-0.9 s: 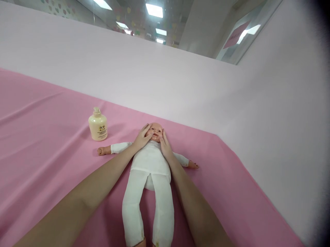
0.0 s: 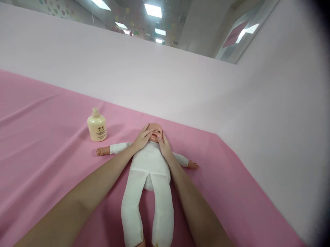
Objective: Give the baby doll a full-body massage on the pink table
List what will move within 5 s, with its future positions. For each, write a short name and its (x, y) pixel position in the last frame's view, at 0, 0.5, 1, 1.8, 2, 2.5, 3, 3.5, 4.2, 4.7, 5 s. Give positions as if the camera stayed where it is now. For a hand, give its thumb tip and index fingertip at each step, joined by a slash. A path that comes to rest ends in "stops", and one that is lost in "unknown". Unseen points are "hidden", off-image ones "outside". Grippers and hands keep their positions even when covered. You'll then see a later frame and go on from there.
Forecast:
left hand: (151, 132)/(155, 129) (153, 134)/(155, 127) (149, 129)/(148, 125) (145, 128)/(147, 126) (149, 129)/(148, 126) (152, 132)/(146, 125) (148, 129)/(147, 125) (154, 136)/(145, 125) (150, 130)/(147, 125) (156, 141)/(145, 125) (156, 141)/(145, 125)

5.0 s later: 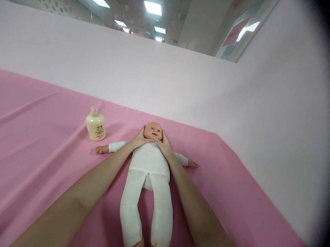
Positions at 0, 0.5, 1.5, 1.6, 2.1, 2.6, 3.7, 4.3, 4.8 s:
left hand: (155, 140)/(145, 124) (146, 128)/(146, 125) (155, 140)/(145, 124) (155, 140)/(145, 124) (150, 139)/(146, 125) (146, 131)/(146, 125) (155, 139)/(146, 124) (148, 129)/(146, 124) (145, 128)/(146, 125)
right hand: (154, 137)/(163, 129) (163, 132)/(161, 128) (152, 139)/(162, 129) (152, 139)/(162, 129) (155, 140)/(163, 129) (160, 137)/(161, 128) (154, 137)/(162, 128) (163, 133)/(162, 128) (160, 136)/(161, 128)

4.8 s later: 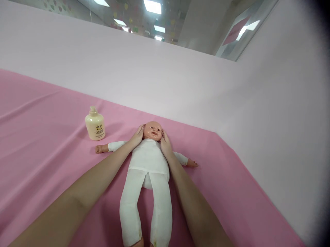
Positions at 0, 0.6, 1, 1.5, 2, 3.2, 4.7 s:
left hand: (144, 127)/(146, 124) (146, 135)/(147, 124) (152, 138)/(146, 123) (149, 136)/(146, 123) (145, 133)/(146, 124) (145, 127)/(147, 124) (146, 137)/(152, 125)

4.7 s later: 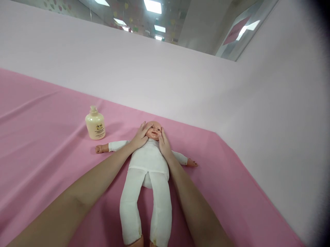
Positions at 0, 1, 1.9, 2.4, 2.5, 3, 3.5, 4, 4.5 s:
left hand: (146, 137)/(152, 124) (151, 134)/(149, 123) stops

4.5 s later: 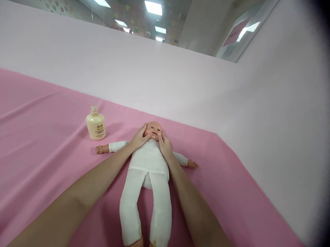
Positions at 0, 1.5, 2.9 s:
left hand: (151, 133)/(147, 123) (150, 131)/(145, 125) (145, 138)/(144, 130)
right hand: (159, 133)/(158, 129) (159, 133)/(161, 127) (160, 146)/(162, 143)

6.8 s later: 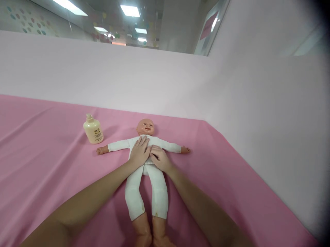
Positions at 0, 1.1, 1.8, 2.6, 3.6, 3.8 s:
left hand: (150, 146)/(151, 140) (144, 144)/(149, 140) (143, 144)/(143, 130) (140, 139)/(143, 135) (147, 145)/(146, 154) (145, 143)/(147, 150)
right hand: (150, 153)/(147, 158) (156, 145)/(152, 142) (149, 157)/(141, 154) (151, 151)/(145, 145) (150, 150)/(146, 144) (152, 148)/(149, 144)

